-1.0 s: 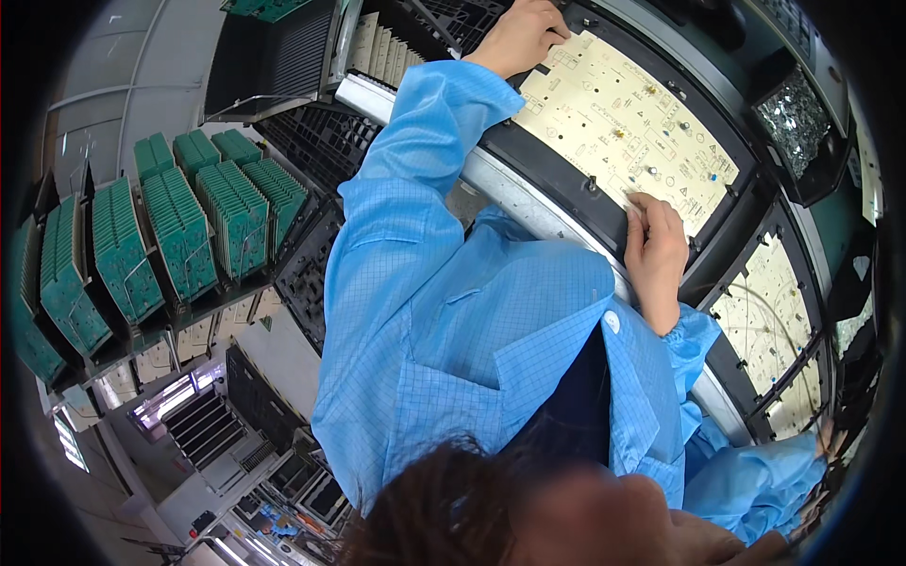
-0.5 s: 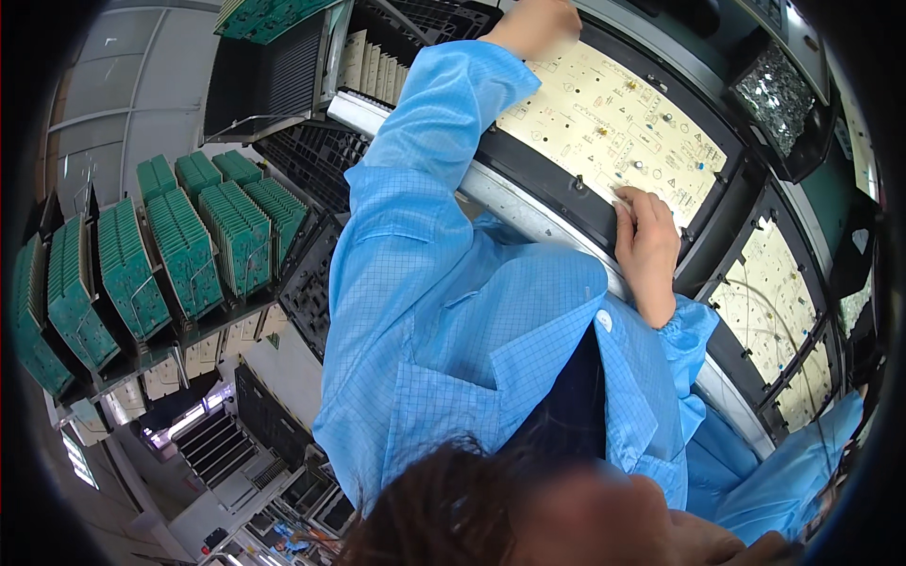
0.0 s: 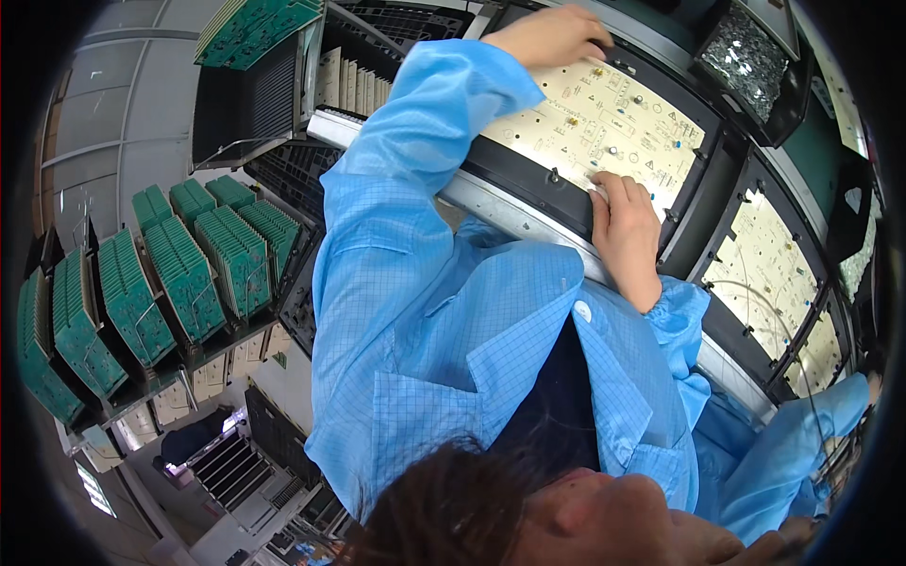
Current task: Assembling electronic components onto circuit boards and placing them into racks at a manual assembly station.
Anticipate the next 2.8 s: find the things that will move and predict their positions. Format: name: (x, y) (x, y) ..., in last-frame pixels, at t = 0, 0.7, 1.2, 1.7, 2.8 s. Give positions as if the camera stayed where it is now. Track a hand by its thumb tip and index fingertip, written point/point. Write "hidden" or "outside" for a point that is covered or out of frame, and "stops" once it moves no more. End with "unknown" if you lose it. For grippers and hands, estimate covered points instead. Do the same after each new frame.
black carrier frame with cream circuit board: (595, 130) (595, 130) (589, 126) (595, 130) (571, 126)
pinch of small electronic components: hidden hidden hidden (716, 66) (701, 195)
left hand: (598, 54)/(598, 43) (613, 67)/(634, 54) (461, 94)/(453, 78) (461, 107)/(456, 93) (631, 127)/(633, 118)
right hand: (600, 195)/(602, 183) (695, 138)/(695, 121) (722, 54)/(722, 46) (715, 63)/(712, 54) (693, 191)/(694, 188)

